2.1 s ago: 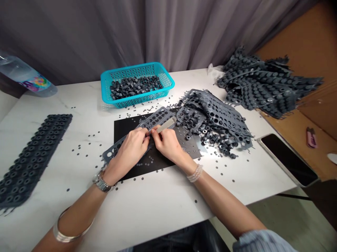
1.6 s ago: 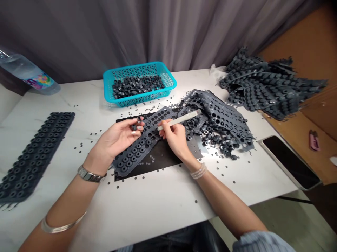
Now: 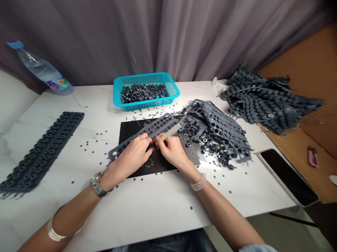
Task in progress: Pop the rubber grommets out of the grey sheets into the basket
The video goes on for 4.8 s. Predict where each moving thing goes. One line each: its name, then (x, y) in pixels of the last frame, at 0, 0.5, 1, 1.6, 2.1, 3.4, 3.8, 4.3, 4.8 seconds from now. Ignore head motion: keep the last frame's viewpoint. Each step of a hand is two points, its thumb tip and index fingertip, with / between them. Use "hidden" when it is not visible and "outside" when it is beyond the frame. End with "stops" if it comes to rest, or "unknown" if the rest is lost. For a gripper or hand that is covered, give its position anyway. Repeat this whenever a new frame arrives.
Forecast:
grey perforated rubber sheet: (148, 137) (147, 137) (144, 144) (144, 144) (146, 140) (145, 144) (145, 144) (146, 140) (141, 141)
flat white stick tool: (170, 132) (165, 137) (176, 131) (181, 129) (169, 134) (182, 128) (169, 134) (165, 136) (165, 136)
left hand: (152, 146)/(154, 147) (151, 144)/(152, 150) (140, 135)/(141, 131) (135, 137)/(142, 131) (148, 144)/(150, 142) (134, 132)/(138, 128) (142, 141)/(147, 140) (146, 147)/(146, 147) (135, 135)/(135, 136)
right hand: (157, 137)/(157, 147) (154, 140)/(152, 147) (161, 132)/(158, 142) (163, 130)/(159, 137) (155, 136)/(157, 149) (164, 128)/(160, 135) (153, 138)/(152, 149) (150, 141)/(149, 150) (151, 140)/(150, 148)

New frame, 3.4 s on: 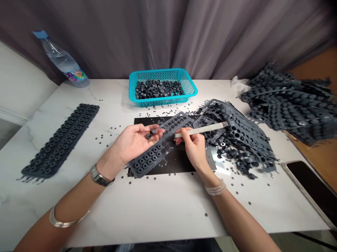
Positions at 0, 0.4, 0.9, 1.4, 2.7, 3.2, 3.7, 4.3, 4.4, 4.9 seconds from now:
grey perforated rubber sheet: (161, 143) (161, 143) (162, 138) (160, 139) (160, 139) (160, 139) (161, 132) stops
flat white stick tool: (202, 130) (187, 134) (181, 136) (182, 136) (163, 147) (164, 142) (187, 133) (180, 136) (180, 137) (172, 137)
handful of black rubber grommets: (153, 132) hidden hidden hidden (141, 104) hidden hidden hidden hidden hidden
left hand: (151, 129)/(155, 125) (157, 139)/(161, 138) (160, 146)/(160, 145) (152, 133)/(151, 133) (145, 96)/(149, 91) (153, 115)/(155, 113) (160, 147)/(163, 146) (160, 145)/(161, 148) (160, 145)/(161, 148) (157, 145)/(161, 147)
right hand: (182, 128)/(176, 134) (169, 137)/(167, 148) (166, 140)/(164, 149) (166, 139)/(164, 147) (165, 139)/(164, 135) (166, 136)/(165, 131) (175, 132)/(168, 136) (166, 138)/(165, 148) (166, 139)/(164, 148) (163, 138)/(163, 146)

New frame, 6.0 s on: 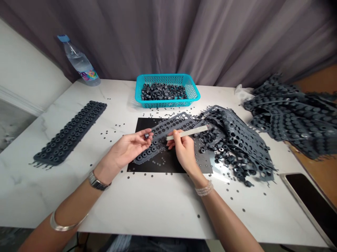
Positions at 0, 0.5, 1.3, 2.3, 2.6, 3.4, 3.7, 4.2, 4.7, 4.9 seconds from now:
grey perforated rubber sheet: (162, 137) (162, 137) (163, 133) (161, 136) (161, 136) (161, 136) (161, 136) (161, 136) (164, 132) (162, 130)
flat white stick tool: (187, 133) (178, 134) (166, 137) (194, 130) (195, 130) (182, 136) (186, 133) (187, 132) (193, 134) (183, 136)
left hand: (144, 141)/(149, 131) (155, 135)/(159, 133) (154, 140)/(157, 143) (145, 130)/(144, 132) (146, 127)/(144, 127) (161, 102)/(156, 112) (166, 112)/(164, 128) (171, 124)/(165, 133) (150, 136)/(154, 137) (159, 146)/(161, 143)
right hand: (174, 130)/(168, 138) (164, 135)/(162, 145) (160, 137)/(158, 142) (179, 126)/(173, 132) (180, 125)/(173, 131) (170, 131)/(164, 132) (171, 129)/(167, 134) (173, 127)/(167, 128) (177, 129)/(172, 132) (169, 134)/(165, 142)

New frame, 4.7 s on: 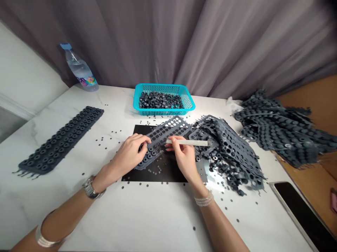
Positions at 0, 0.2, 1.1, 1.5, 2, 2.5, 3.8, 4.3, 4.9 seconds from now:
flat white stick tool: (189, 143) (179, 145) (169, 146) (175, 146) (170, 146) (191, 140) (171, 143) (173, 143) (183, 142)
handful of black rubber grommets: hidden hidden hidden hidden hidden (146, 141) hidden (137, 136) (140, 139)
left hand: (147, 144)/(151, 145) (156, 154)/(157, 151) (153, 153)/(155, 156) (152, 154)/(154, 155) (152, 152)/(155, 154) (144, 142)/(146, 142) (150, 150)/(151, 149) (138, 136)/(138, 135) (138, 140)/(138, 138)
right hand: (174, 138)/(168, 140) (166, 143)/(161, 150) (160, 147)/(157, 154) (162, 145)/(160, 156) (159, 148)/(156, 155) (177, 137)/(171, 143) (156, 145)/(154, 152) (161, 142)/(156, 150) (170, 138)/(164, 145)

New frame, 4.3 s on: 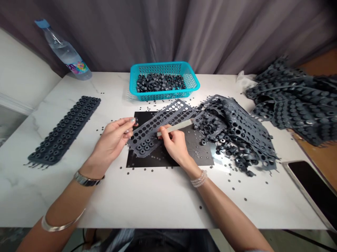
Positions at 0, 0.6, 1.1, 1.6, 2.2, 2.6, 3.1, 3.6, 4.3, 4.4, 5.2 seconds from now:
flat white stick tool: (175, 127) (186, 125) (175, 132) (172, 134) (174, 134) (172, 135) (181, 130) (187, 126) (175, 129) (173, 129) (161, 135)
handful of black rubber grommets: (135, 122) (139, 126) hidden hidden hidden hidden (139, 134) (143, 129) (125, 135) hidden hidden
left hand: (137, 122)/(136, 121) (137, 126)/(137, 124) (143, 130)/(147, 125) (150, 144)/(152, 144) (149, 144)/(152, 147) (149, 145)/(152, 147) (141, 129)/(140, 128) (142, 129)/(142, 130) (134, 126)/(138, 123) (138, 130)/(144, 127) (147, 140)/(148, 142)
right hand: (162, 127)/(158, 136) (172, 122)/(166, 130) (160, 133)/(158, 144) (157, 137)/(156, 146) (157, 137)/(156, 146) (156, 138)/(155, 147) (164, 129)/(160, 138) (172, 124)/(168, 132) (160, 129)/(156, 136) (157, 131)/(155, 140) (150, 135)/(149, 141)

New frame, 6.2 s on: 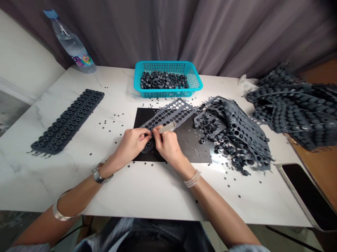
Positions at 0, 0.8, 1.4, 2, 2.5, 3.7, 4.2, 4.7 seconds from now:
flat white stick tool: (166, 129) (184, 124) (183, 124) (171, 131) (170, 132) (177, 145) (175, 155) (181, 149)
handful of black rubber grommets: hidden (136, 130) (136, 130) hidden hidden (137, 138) (138, 139) hidden
left hand: (150, 135)/(151, 137) (141, 123)/(143, 121) (134, 124)/(139, 121) (147, 134)/(146, 137) (148, 145)/(150, 143) (155, 139)/(156, 135) (155, 142)/(154, 137) (152, 135)/(155, 130)
right hand: (154, 130)/(152, 136) (170, 120)/(164, 127) (167, 122)/(161, 129) (155, 133)/(154, 143) (155, 134)/(154, 146) (163, 129)/(159, 131) (156, 144)/(152, 138) (165, 134)/(162, 134)

